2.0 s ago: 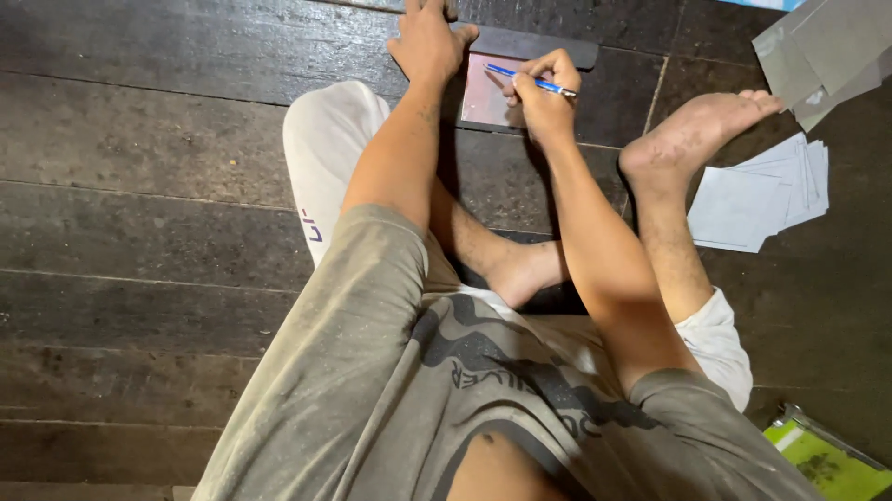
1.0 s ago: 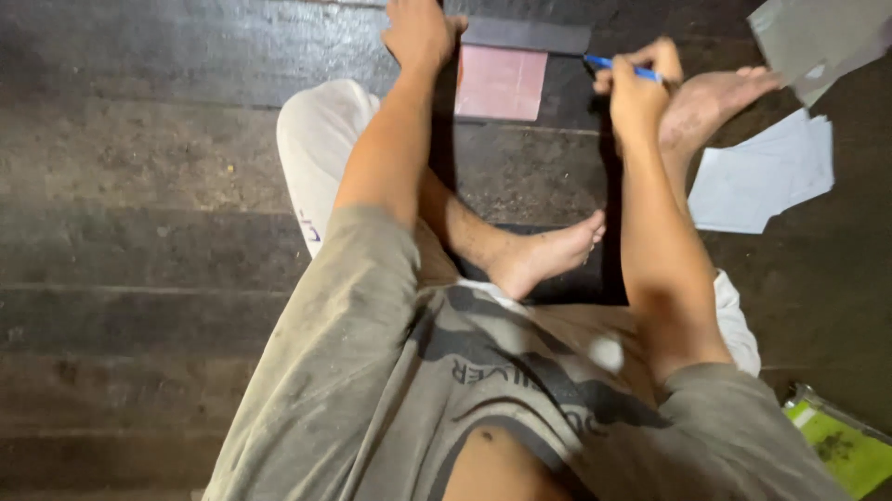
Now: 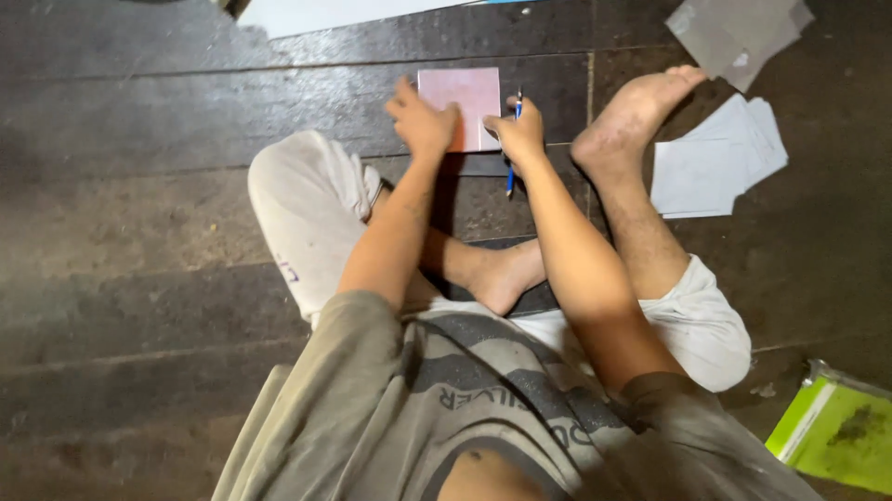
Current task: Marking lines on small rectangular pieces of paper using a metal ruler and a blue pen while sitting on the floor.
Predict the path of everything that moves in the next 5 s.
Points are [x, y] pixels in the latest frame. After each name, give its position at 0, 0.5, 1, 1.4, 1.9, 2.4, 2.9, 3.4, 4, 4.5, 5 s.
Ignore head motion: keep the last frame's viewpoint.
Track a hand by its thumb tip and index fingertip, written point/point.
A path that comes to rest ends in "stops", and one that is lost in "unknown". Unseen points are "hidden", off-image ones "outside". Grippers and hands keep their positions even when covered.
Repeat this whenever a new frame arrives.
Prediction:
metal ruler: [477, 164] [490, 162] [490, 162] [485, 143] [427, 41] [471, 79] [468, 76] [475, 84] [475, 65] [466, 66] [467, 66]
blue pen: [514, 143] [724, 152] [705, 182] [779, 171] [527, 136] [523, 129] [545, 110] [548, 109] [553, 87] [514, 86] [467, 85]
shiny square sheet: [460, 109] [739, 95] [746, 70] [752, 45] [763, 6] stops
shiny square sheet with white back: [693, 178] [693, 178] [726, 173] [749, 116] [479, 102] [469, 103] [467, 101] [470, 99] [466, 105] stops
left hand: [450, 106]/[401, 80] [474, 170]/[480, 119] [472, 179]/[472, 145] [460, 161]/[454, 136] [405, 86]/[394, 51] [440, 102]/[440, 76] [448, 93]/[443, 63] [475, 140]/[452, 64] [459, 108]/[452, 62] [428, 65]/[401, 33] [431, 67]/[404, 53]
right hand: [489, 123]/[506, 102] [773, 70]/[768, 82] [678, 199]/[717, 185] [774, 148]/[791, 133] [508, 112]/[514, 108] [489, 99]/[516, 97] [499, 95]/[507, 58] [482, 130]/[509, 68] [506, 76]/[512, 48] [537, 31]/[536, 39] [459, 87]/[471, 87]

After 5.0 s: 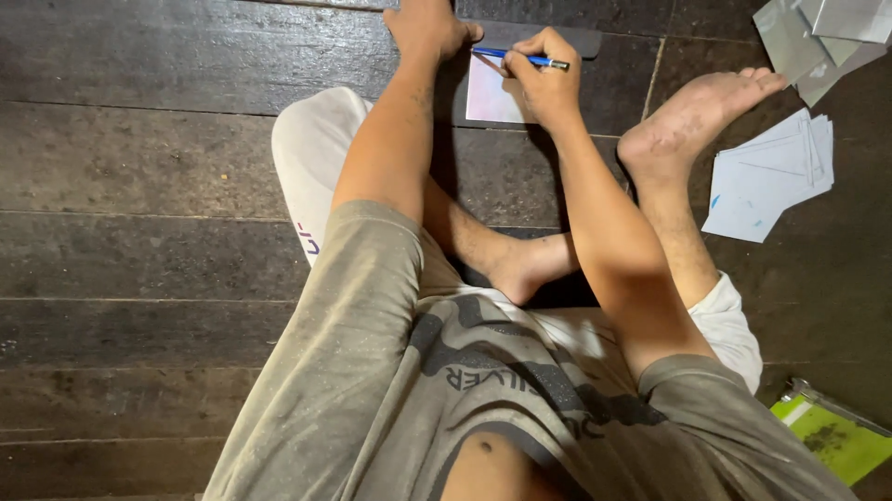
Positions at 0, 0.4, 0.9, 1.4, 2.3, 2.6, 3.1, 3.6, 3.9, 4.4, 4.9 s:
metal ruler: [513, 36] [515, 36] [517, 70] [561, 118] [569, 120] [578, 117] [581, 123] [579, 131] [583, 134] [590, 137] [592, 137]
blue pen: [520, 57] [590, 68] [634, 101] [636, 165] hidden hidden hidden hidden hidden hidden hidden
shiny square sheet with white back: [502, 84] [502, 84] [502, 84] [502, 67] [501, 65] [496, 60] [504, 56] [505, 51] [527, 62] [533, 65] [530, 84]
left hand: [475, 32]/[448, 13] [476, 27]/[447, 18] [482, 44]/[475, 48] [520, 45]/[513, 8] [491, 98]/[492, 14] [488, 98]/[500, 1] [502, 90]/outside [515, 87]/outside [534, 73]/outside [528, 67]/outside [525, 75]/[511, 44]
right hand: [511, 58]/[523, 59] [582, 64]/[594, 68] [628, 72]/[623, 51] [576, 150]/[591, 121] [563, 146]/[585, 123] [572, 147]/[592, 122] [573, 154]/[590, 128] [567, 159]/[588, 139] [569, 162]/[592, 143] stops

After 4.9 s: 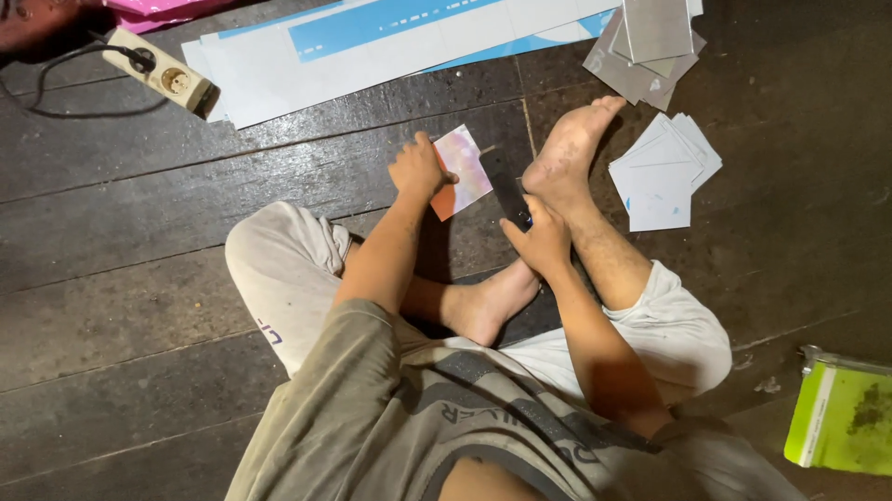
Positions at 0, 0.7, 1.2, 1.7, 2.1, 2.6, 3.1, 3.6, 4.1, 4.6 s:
metal ruler: [513, 199] [518, 204] [519, 207] [518, 202] [510, 197] [492, 192] [475, 183] [481, 180] [468, 172] [427, 139]
shiny square sheet with white back: [452, 173] [452, 174] [452, 173] [452, 172] [411, 161] stops
left hand: [444, 168]/[424, 149] [452, 181]/[421, 152] [449, 181]/[418, 151] [441, 183]/[406, 148] [389, 175]/[366, 163] [390, 171]/[371, 139] [422, 212]/[375, 146] [431, 207]/[375, 145] [430, 199]/[371, 141] [425, 186]/[371, 155]
right hand: [503, 224]/[519, 203] [508, 225]/[523, 205] [507, 228]/[525, 206] [512, 228]/[526, 205] [505, 222]/[517, 205] [491, 219]/[500, 192] [480, 213]/[485, 180] [484, 212]/[497, 174] [477, 201]/[483, 169] [446, 152]/[432, 126]

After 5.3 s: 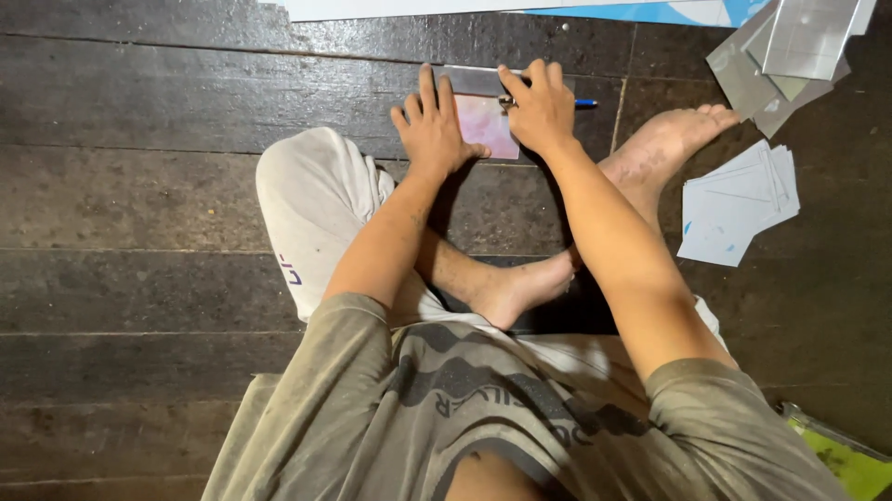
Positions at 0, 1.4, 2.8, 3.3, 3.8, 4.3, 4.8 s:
metal ruler: [499, 84] [481, 74] [530, 132] [591, 105] [591, 100] [561, 104] [548, 86]
blue pen: [555, 102] [495, 96] [578, 136] [645, 120] [620, 137] [595, 125] [590, 122]
shiny square sheet with white back: [482, 117] [474, 113] [506, 158] [495, 109] [484, 118] [486, 104] [480, 115]
left hand: [487, 149]/[437, 75] [438, 72]/[425, 56] [473, 145]/[475, 108] [465, 137]/[455, 87] [470, 162]/[474, 111] [517, 124]/[491, 76] [514, 127]/[481, 76]
right hand: [515, 102]/[501, 71] [643, 125]/[710, 107] [530, 170]/[547, 116] [593, 132]/[618, 110] [583, 137]/[605, 116] [558, 133]/[578, 109] [555, 128]/[573, 102]

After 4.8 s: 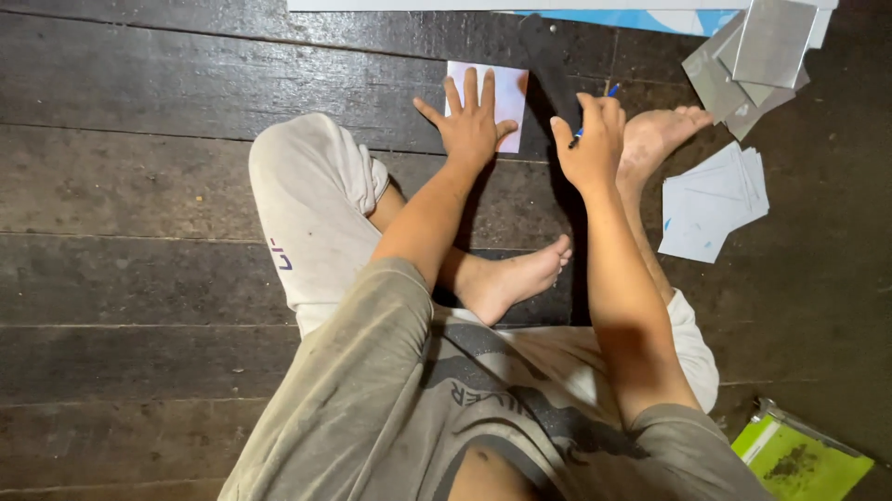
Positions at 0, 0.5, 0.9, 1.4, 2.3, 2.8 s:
metal ruler: [555, 81] [507, 90] [496, 80] [492, 79] [495, 76] [499, 76]
blue pen: [594, 117] [547, 77] [540, 69] [553, 65] [495, 95] [514, 98]
left hand: [516, 122]/[487, 70] [518, 125]/[476, 92] [516, 119]/[474, 89] [452, 68]/[441, 63] stops
right hand: [559, 122]/[578, 97] [523, 102]/[514, 80] [505, 90]/[508, 70] [518, 76]/[526, 50] [484, 94]/[492, 90] [504, 94]/[513, 93]

